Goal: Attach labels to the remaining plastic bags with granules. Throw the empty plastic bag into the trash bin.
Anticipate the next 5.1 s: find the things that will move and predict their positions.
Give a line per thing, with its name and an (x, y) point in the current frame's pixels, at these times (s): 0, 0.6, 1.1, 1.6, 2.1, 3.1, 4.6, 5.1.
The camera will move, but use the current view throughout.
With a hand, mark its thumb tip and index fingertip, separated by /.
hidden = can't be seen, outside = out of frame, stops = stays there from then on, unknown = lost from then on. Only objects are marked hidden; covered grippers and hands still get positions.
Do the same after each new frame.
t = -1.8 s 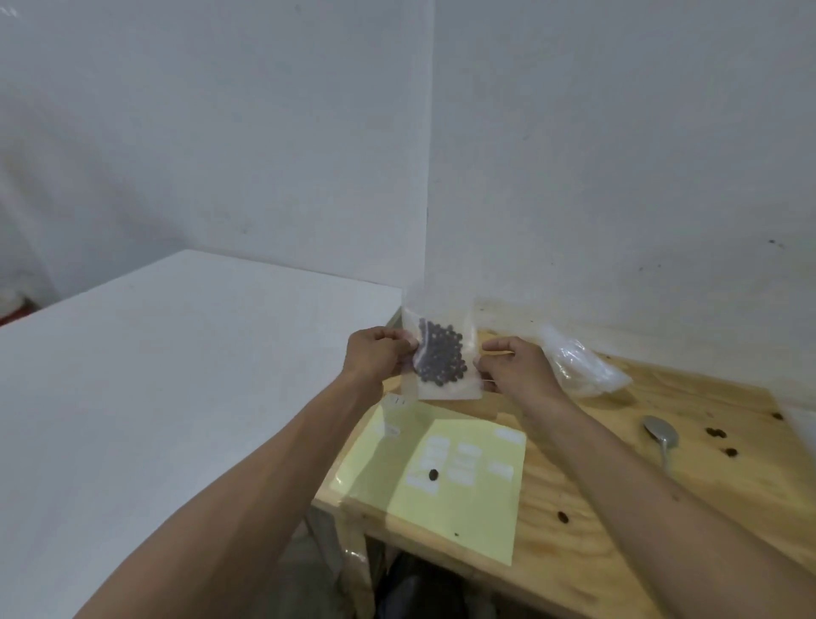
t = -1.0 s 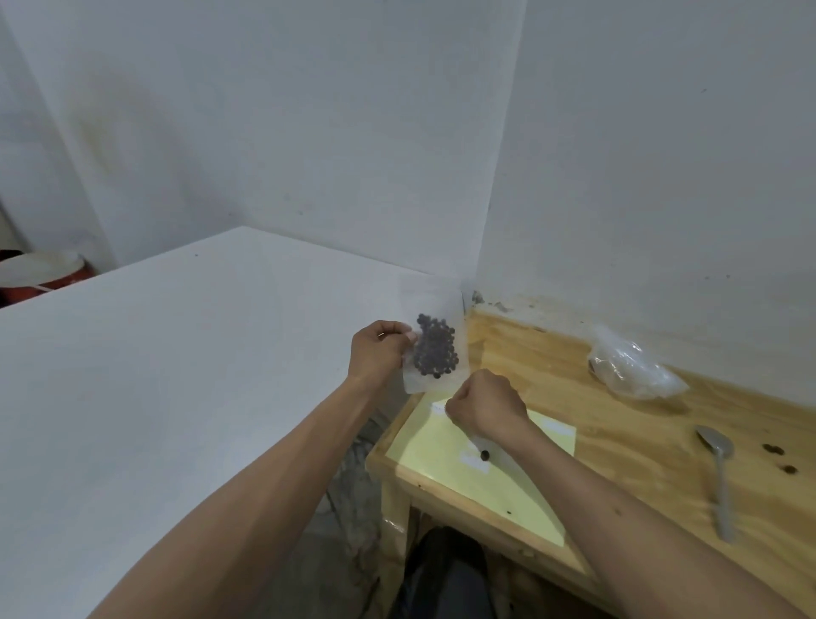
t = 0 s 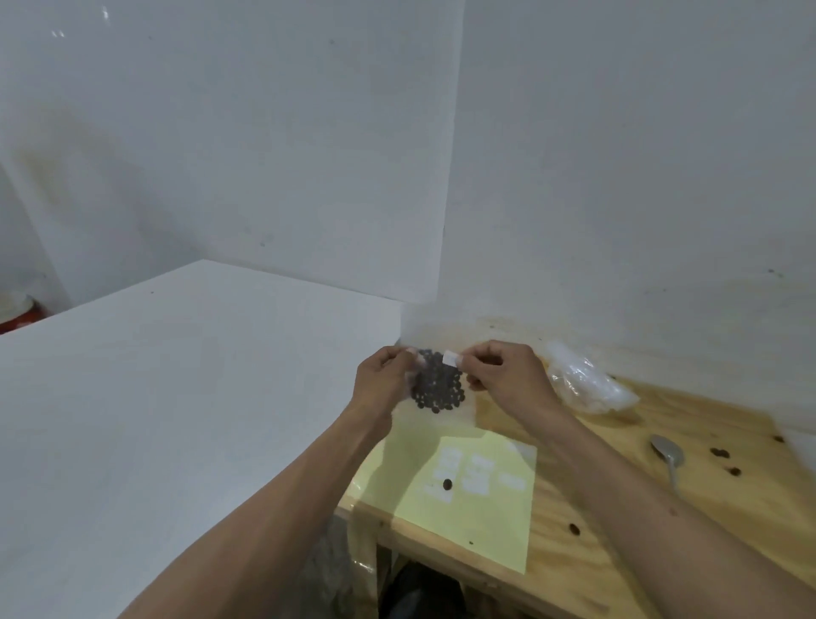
clear bag of dark granules: (437, 375) (496, 384) (494, 386) (515, 385) (570, 390) outside outside outside
small white label: (451, 359) (502, 345) (500, 351) (526, 343) (574, 345) outside outside outside
left hand: (417, 359)/(420, 361) (481, 352)/(484, 356) (480, 358)/(486, 362) (520, 348)/(505, 354) (562, 356)/(545, 351) outside (632, 456)/(607, 439) (632, 459)/(614, 443)
right hand: (460, 358)/(459, 367) (507, 342)/(512, 354) (503, 348)/(538, 341) (530, 348)/(537, 355) (596, 371)/(602, 360) outside (737, 472)/(728, 483) (714, 442)/(725, 452)

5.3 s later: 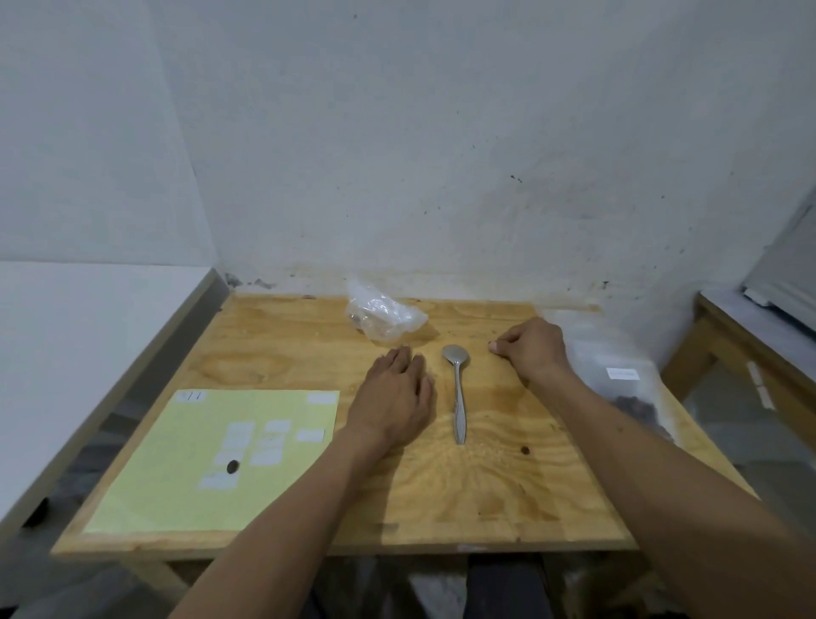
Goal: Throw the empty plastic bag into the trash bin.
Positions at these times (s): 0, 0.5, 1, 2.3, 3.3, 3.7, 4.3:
left hand: (424, 376)/(415, 371) (422, 375)/(412, 376) (424, 376)/(413, 377) (383, 373)/(380, 366) (286, 389)/(282, 356) (286, 388)/(284, 355) (386, 395)/(376, 368)
right hand: (491, 343)/(496, 345) (500, 328)/(503, 343) (512, 333)/(504, 330) (395, 443)/(394, 444) (240, 450)/(266, 465) (219, 463)/(232, 465) (441, 353)/(446, 365)

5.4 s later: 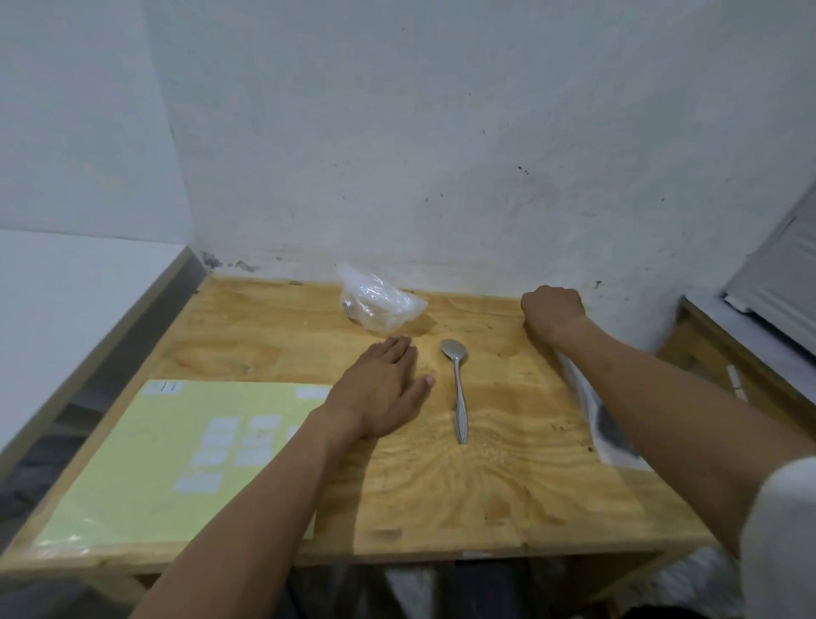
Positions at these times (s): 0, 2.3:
crumpled empty plastic bag: (379, 301) outside
left hand: (427, 374)/(413, 341) outside
right hand: (550, 313)/(541, 318) outside

